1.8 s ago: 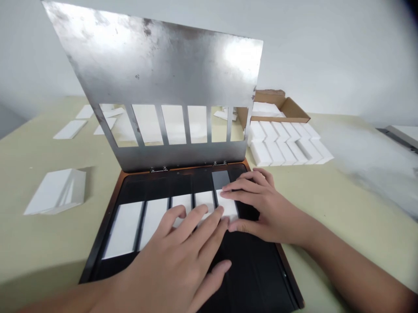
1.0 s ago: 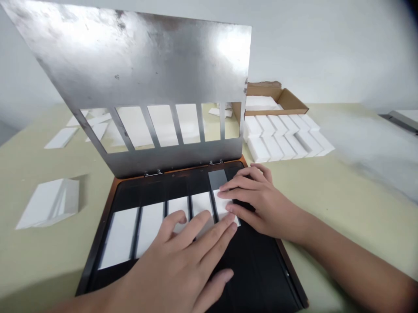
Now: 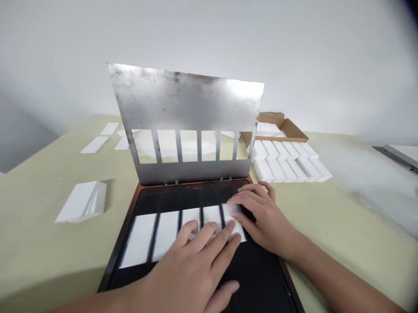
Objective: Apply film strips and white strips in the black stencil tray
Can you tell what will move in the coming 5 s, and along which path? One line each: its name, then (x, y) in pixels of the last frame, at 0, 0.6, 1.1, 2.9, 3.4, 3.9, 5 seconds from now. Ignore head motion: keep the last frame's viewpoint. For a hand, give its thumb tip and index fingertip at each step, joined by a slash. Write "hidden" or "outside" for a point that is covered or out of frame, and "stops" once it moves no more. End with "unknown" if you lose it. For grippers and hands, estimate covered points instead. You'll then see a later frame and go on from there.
white strip: (138, 240) (138, 240) (138, 240) outside outside (182, 238) hidden
white strip: (166, 234) (166, 234) (166, 234) (167, 303) hidden hidden hidden
white strip: (212, 218) (212, 218) (212, 218) (212, 218) outside hidden hidden
white strip: (234, 222) (235, 222) (234, 221) outside outside outside outside
left hand: (242, 282)/(243, 240) (236, 269)/(239, 235) (230, 271)/(244, 233) outside/(171, 295) outside/(175, 294) (157, 297)/(165, 227) unknown
right hand: (235, 211)/(230, 206) (240, 219)/(232, 220) (243, 229)/(243, 241) (252, 309)/(218, 286) outside/(201, 290) outside outside/(173, 310)

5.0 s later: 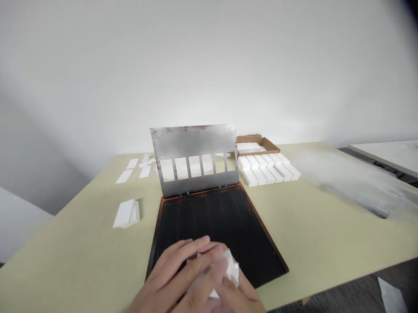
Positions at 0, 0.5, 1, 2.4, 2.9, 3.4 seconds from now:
white strip: (222, 271) (222, 282) (230, 273) (237, 271) (249, 256) (251, 232)
left hand: (203, 288)/(224, 265) (211, 282)/(230, 263) (220, 283)/(234, 259) unknown
right hand: (216, 274)/(200, 248) outside/(203, 239) (222, 275)/(207, 235) (258, 295)/(214, 231) (269, 275)/(250, 252) (265, 237)/(266, 236)

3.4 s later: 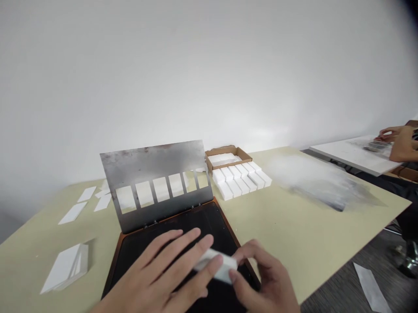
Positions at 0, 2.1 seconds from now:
left hand: (194, 281)/(212, 262) (47, 253)/(45, 245)
right hand: (235, 266)/(236, 264) (258, 188)/(256, 186)

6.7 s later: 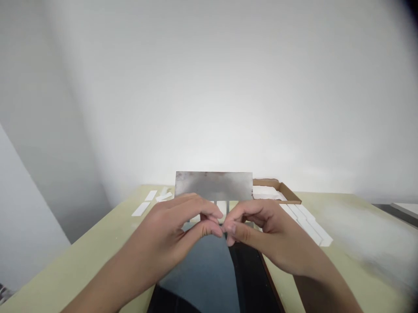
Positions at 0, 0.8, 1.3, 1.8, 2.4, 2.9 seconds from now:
translucent film sheet: (202, 274) (217, 272) (223, 275) (233, 276) (250, 275) (256, 272)
clear backing film: hidden hidden hidden (242, 239) (274, 250) (296, 243)
left hand: (213, 219)/(219, 228) (212, 227)/(227, 235) (206, 229)/(229, 238) (197, 226)/(225, 247) (214, 256)/(206, 229) (212, 260)/(203, 255)
right hand: (226, 225)/(226, 239) (226, 227)/(233, 241) (232, 222)/(235, 237) (248, 224)/(260, 246) (277, 210)/(287, 236) (298, 200)/(297, 222)

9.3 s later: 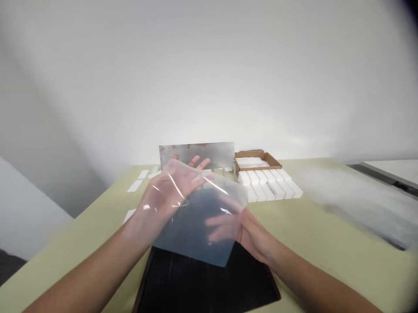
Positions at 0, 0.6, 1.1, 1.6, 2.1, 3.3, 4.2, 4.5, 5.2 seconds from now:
translucent film sheet: (193, 217) (193, 246) (183, 255) (188, 253) (199, 254) (213, 259) (203, 262) (201, 260) (204, 257)
translucent film strip: hidden hidden hidden hidden (171, 268) (168, 260) stops
right hand: (239, 207)/(223, 196) (217, 235)/(215, 211) (204, 274)/(192, 230) (188, 272)/(185, 231) (187, 273)/(186, 232) (206, 269)/(197, 235) (208, 261)/(198, 238) (202, 265)/(197, 237) (204, 269)/(198, 235)

